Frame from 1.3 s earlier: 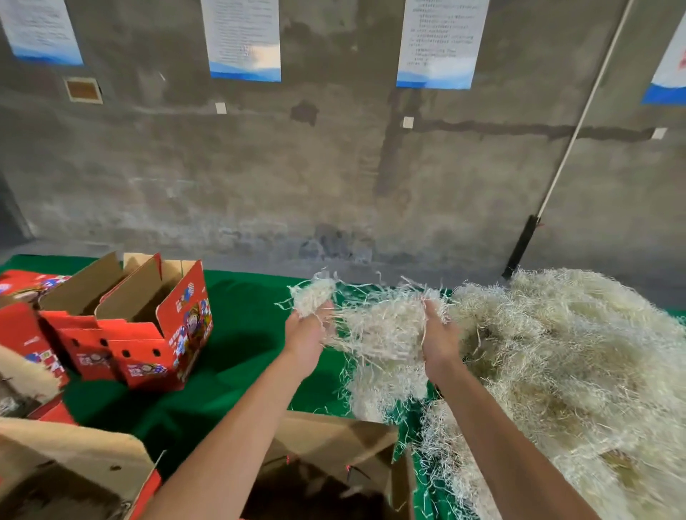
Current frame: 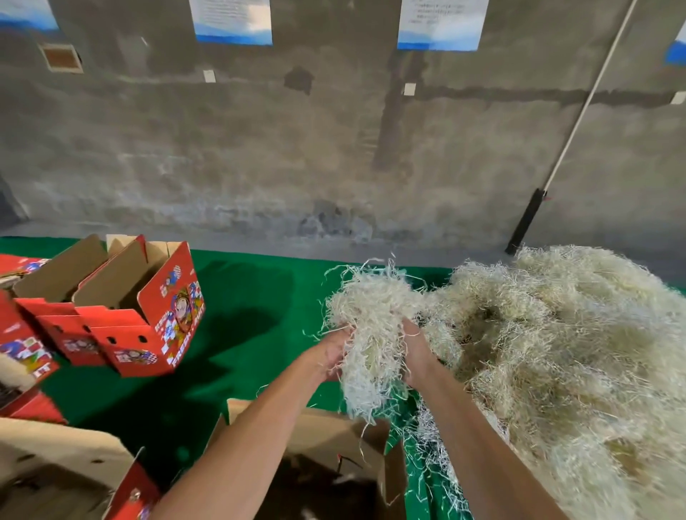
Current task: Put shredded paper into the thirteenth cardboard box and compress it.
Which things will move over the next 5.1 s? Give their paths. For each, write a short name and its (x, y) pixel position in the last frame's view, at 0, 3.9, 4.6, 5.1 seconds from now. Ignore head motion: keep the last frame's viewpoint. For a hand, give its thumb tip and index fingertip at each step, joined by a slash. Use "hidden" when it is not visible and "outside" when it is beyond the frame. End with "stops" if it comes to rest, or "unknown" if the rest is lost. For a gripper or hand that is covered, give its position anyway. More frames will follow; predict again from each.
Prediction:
bunch of pale shredded paper: (374, 332) (438, 226) (310, 317) (290, 396)
left hand: (351, 331)/(346, 335) (393, 413)/(389, 387) (307, 309)/(302, 325) (242, 418)/(231, 389)
right hand: (392, 314)/(387, 325) (476, 217)/(472, 222) (330, 296)/(330, 298) (340, 360)/(342, 375)

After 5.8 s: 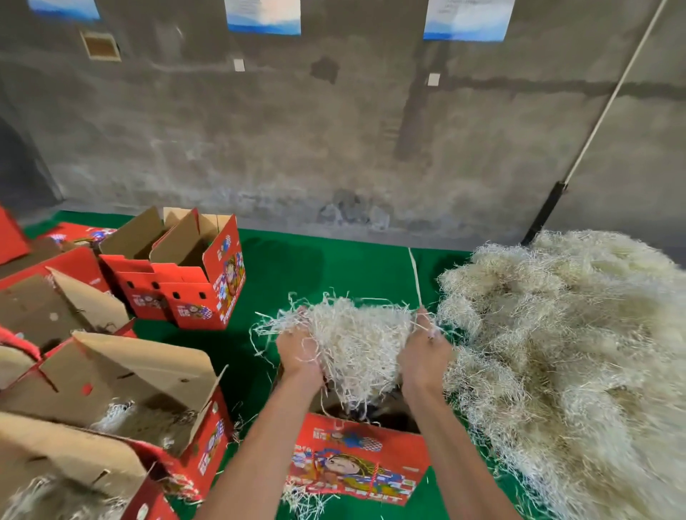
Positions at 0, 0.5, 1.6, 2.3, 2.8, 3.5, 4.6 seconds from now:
bunch of pale shredded paper: (357, 345) (361, 345) (365, 310) (354, 327) (360, 339) (352, 343) (366, 360)
right hand: (415, 318)/(404, 340) (450, 306)/(439, 337) (398, 297)/(385, 320) (434, 291)/(422, 315) (449, 294)/(441, 324) (373, 304)/(381, 293) (404, 303)/(394, 332)

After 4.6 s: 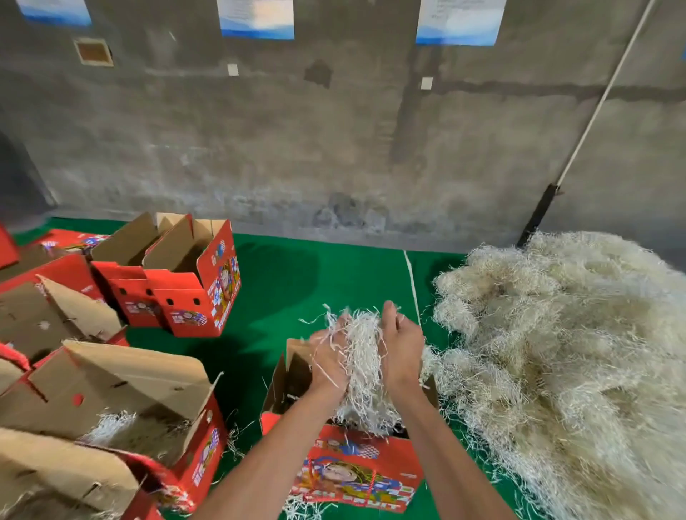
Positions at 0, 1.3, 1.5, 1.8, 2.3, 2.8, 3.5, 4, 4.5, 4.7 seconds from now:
bunch of pale shredded paper: (362, 365) (373, 357) (368, 358) (376, 355) (365, 356) (355, 362) (361, 353) (355, 338) (352, 336) (363, 330)
left hand: (317, 333)/(325, 334) (362, 307)/(360, 337) (325, 317)/(327, 334) (368, 302)/(360, 324) (345, 294)/(352, 329) (327, 304)/(317, 316) (338, 306)/(321, 318) (339, 285)/(339, 311) (318, 286)/(348, 302) (358, 291)/(332, 304)
right hand: (399, 307)/(389, 336) (398, 291)/(391, 325) (421, 295)/(409, 325) (403, 290)/(390, 318) (413, 292)/(396, 319) (388, 297)/(386, 328) (403, 280)/(388, 299) (381, 298)/(373, 318) (356, 292)/(374, 289) (374, 289)/(379, 302)

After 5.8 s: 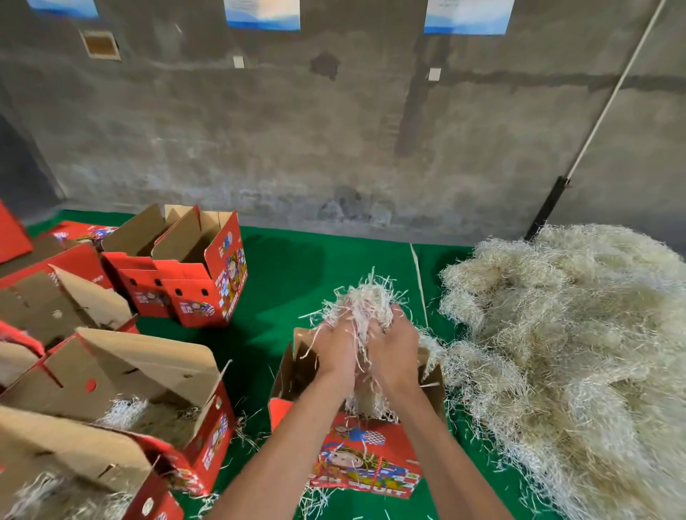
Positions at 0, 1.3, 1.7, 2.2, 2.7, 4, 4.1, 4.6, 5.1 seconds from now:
bunch of pale shredded paper: (364, 327) (351, 338) (355, 337) (360, 321) (359, 331) (360, 333) (363, 343) (353, 382) (358, 402)
left hand: (348, 320)/(342, 326) (323, 296)/(341, 300) (280, 295)/(295, 292) (282, 295)/(311, 298) (343, 283)/(342, 296) (303, 278)/(290, 285) (311, 289)/(311, 288) (345, 334)/(314, 320) (341, 410)/(344, 383)
right hand: (370, 321)/(389, 301) (400, 302)/(392, 324) (450, 292)/(434, 318) (470, 293)/(431, 293) (364, 294)/(389, 275) (443, 284)/(436, 300) (443, 287)/(431, 303) (401, 335)/(403, 350) (370, 398)/(363, 390)

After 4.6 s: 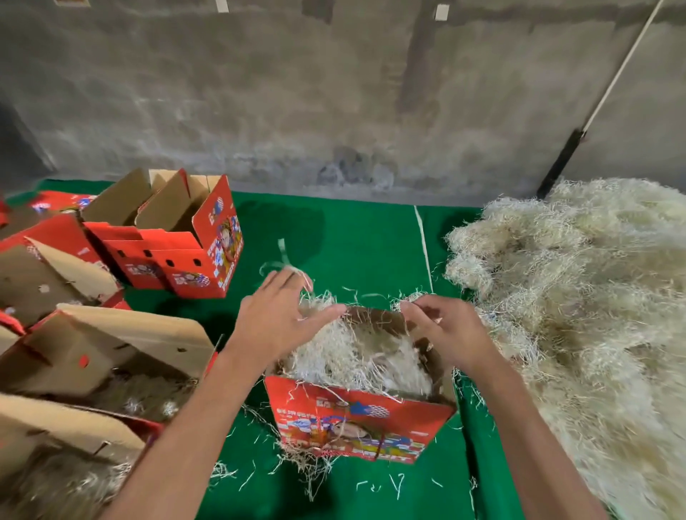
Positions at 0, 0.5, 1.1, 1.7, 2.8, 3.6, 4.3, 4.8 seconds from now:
bunch of pale shredded paper: (354, 356) (360, 374) (347, 427) (343, 422) (347, 413) (345, 414) (348, 401) (341, 411)
left hand: (344, 305)/(310, 290) (343, 383)/(345, 354) (318, 430)/(317, 421) (304, 420)/(314, 389) (302, 409)/(310, 400) (304, 408)/(326, 403) (311, 383)/(320, 389) (326, 381)/(318, 390)
right hand: (406, 305)/(408, 321) (373, 370)/(365, 361) (391, 433)/(388, 429) (369, 441)/(365, 402) (385, 425)/(391, 421) (378, 406)/(377, 410) (323, 419)/(311, 417) (355, 391)/(352, 395)

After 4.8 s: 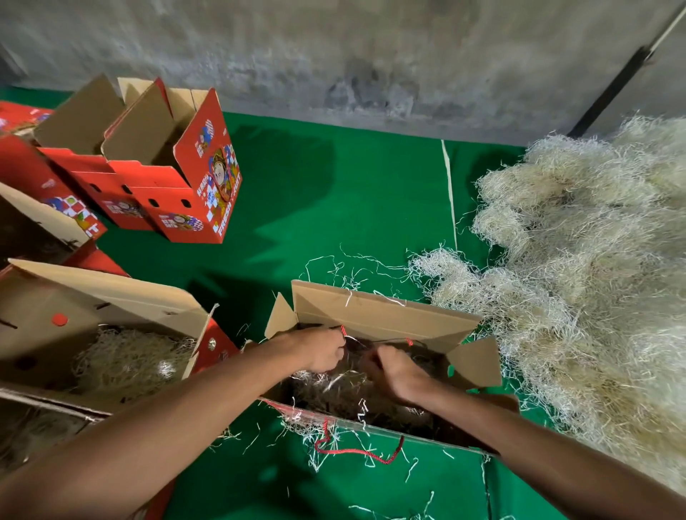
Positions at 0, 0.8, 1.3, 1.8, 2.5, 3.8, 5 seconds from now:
bunch of pale shredded paper: (354, 386) (364, 393) (357, 391) (369, 394) (358, 388) (363, 393) (362, 384)
left hand: (338, 352)/(329, 362) (336, 368)/(341, 364) (343, 365)/(337, 358) (345, 384)/(342, 386) (311, 373)/(315, 361) (335, 368)/(352, 362) (324, 406)/(313, 404)
right hand: (369, 365)/(366, 368) (395, 371)/(393, 369) (394, 396)/(380, 364) (396, 392)/(394, 388) (402, 381)/(399, 374) (367, 364)/(361, 354) (382, 414)/(389, 412)

